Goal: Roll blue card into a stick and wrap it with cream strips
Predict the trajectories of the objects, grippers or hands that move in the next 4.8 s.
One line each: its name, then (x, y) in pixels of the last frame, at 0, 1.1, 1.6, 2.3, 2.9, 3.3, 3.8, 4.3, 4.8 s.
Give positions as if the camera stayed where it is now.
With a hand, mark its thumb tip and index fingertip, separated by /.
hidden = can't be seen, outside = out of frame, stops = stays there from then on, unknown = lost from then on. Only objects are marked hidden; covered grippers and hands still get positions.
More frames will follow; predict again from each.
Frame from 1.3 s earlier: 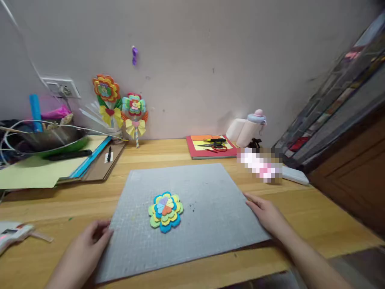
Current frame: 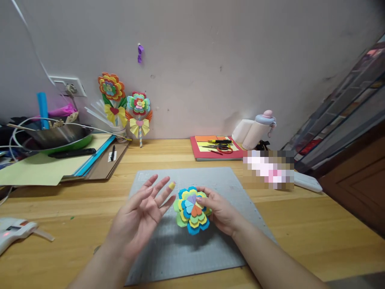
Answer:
layered paper flower: (193, 210) (190, 212) (186, 211) (184, 215) (192, 219) stops
yellow and black utility knife: (220, 141) (220, 141) (220, 141) (220, 141) (220, 141) (220, 141) (210, 133) (171, 154) (169, 151)
left hand: (155, 187)/(157, 177) (166, 198)/(165, 180) (189, 209)/(185, 205) (193, 215)/(188, 212) (163, 199)/(161, 195) (168, 200)/(163, 196) (173, 206)/(170, 200) (173, 207)/(170, 200) (180, 215)/(179, 207)
right hand: (197, 197)/(195, 190) (193, 208)/(193, 194) (193, 214)/(192, 194) (193, 220)/(193, 200) (209, 173)/(208, 167) (216, 143)/(217, 138) (210, 137)/(211, 133) (176, 157)/(175, 152) (221, 151)/(221, 148)

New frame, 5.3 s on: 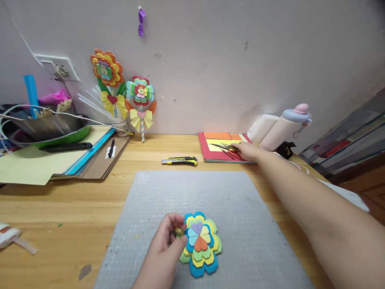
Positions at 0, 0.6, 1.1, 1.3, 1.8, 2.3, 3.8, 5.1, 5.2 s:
yellow and black utility knife: (180, 161) (180, 161) (180, 161) (180, 161) (180, 161) (173, 153) (178, 150) stops
red-handled scissors: (229, 148) (177, 153) (178, 162) stops
short red pencil: (229, 154) (229, 154) (229, 154) (229, 154) (229, 154) (229, 154) (161, 166) (165, 167) (165, 167)
left hand: (185, 237)/(184, 224) (184, 236)/(183, 224) (185, 238)/(184, 225) (185, 240)/(184, 227) (187, 243)/(187, 229) (187, 240)/(187, 227) (189, 242)/(188, 230) stops
right hand: (233, 152)/(232, 149) (190, 156)/(180, 150) (186, 161)/(181, 158) (185, 167)/(180, 160) (185, 163)/(184, 158) (181, 159)/(180, 155) (164, 167)/(165, 161) (209, 152)/(213, 151) (210, 150)/(214, 150)

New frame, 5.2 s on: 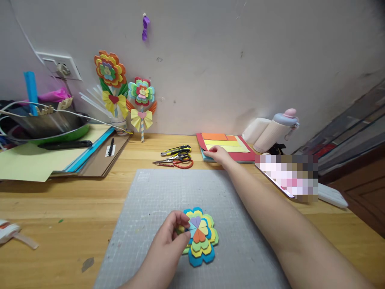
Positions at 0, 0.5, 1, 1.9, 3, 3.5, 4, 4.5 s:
layered paper flower: (200, 234) (200, 234) (200, 234) (200, 234) (200, 234) (210, 230) (234, 182) (229, 185)
light blue card sheet: hidden (211, 155) (211, 155) (212, 153) (130, 164) (152, 194) (176, 229) (180, 231)
left hand: (189, 234)/(189, 224) (190, 223)/(192, 209) (212, 161)/(211, 153) (210, 140)/(206, 141) (101, 171)/(99, 169) unknown
right hand: (208, 150)/(211, 151) (218, 154)/(220, 151) (224, 151)/(221, 147) (230, 148)/(228, 145) (213, 161)/(213, 154) (204, 261)/(196, 211) (227, 189)/(234, 172) (228, 194)/(229, 174)

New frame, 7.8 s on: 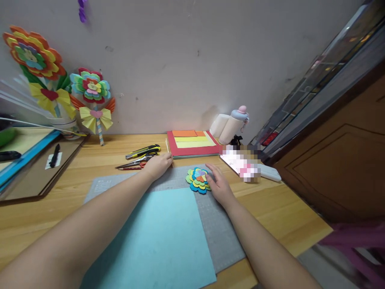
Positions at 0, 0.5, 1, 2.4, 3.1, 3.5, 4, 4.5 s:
light blue card sheet: (153, 239) (153, 239) (153, 239) (127, 243) (143, 231) (145, 233) (144, 234) (142, 235)
wooden stick: (168, 147) (168, 157) (168, 157) (178, 159) (166, 155) (165, 155) (163, 156) (165, 189)
wooden stick: hidden (169, 188) (178, 286) (158, 173) (160, 163) stops
left hand: (173, 166)/(172, 161) (149, 187)/(147, 186) outside/(118, 263) outside (80, 279)/(93, 266) (79, 282)/(92, 269) (78, 283)/(93, 268) outside/(88, 262)
right hand: (207, 175)/(205, 165) (207, 180)/(203, 168) (204, 250)/(195, 250) (175, 164)/(176, 163) (167, 163)/(170, 159) (171, 160)/(175, 156) (164, 160)/(166, 159) (173, 196)/(181, 209)

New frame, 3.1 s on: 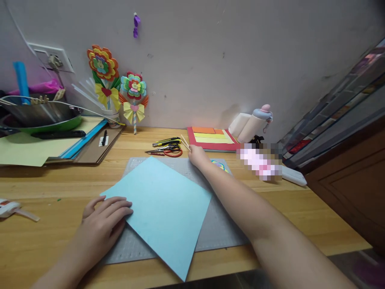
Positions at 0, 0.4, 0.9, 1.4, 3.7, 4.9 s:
light blue card sheet: (162, 205) (163, 206) (163, 207) (161, 207) (173, 191) (169, 188)
wooden stick: (186, 144) (185, 145) (184, 145) (187, 166) (207, 236) (183, 242)
left hand: (123, 218)/(131, 213) (123, 220)/(130, 214) (122, 220)/(131, 214) (125, 227)/(130, 206) unknown
right hand: (187, 152)/(189, 149) (189, 150)/(193, 148) (184, 149)/(186, 149) (193, 173)/(198, 185) (223, 228)/(218, 226) (198, 237)/(193, 243)

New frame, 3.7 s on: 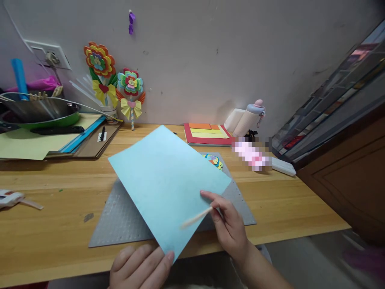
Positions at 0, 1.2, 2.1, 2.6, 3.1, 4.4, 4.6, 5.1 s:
light blue card sheet: (168, 181) (165, 179) (165, 179) (164, 179) (163, 179) (150, 183) stops
wooden stick: (199, 217) (178, 225) (175, 227) (175, 227) (189, 196) (184, 178) stops
right hand: (213, 209)/(209, 207) (192, 220)/(187, 225) (191, 227)/(177, 228) (192, 227)/(178, 228) (210, 202)/(200, 197) (196, 144)/(194, 140) (196, 144)/(196, 141) (199, 137)/(200, 140)

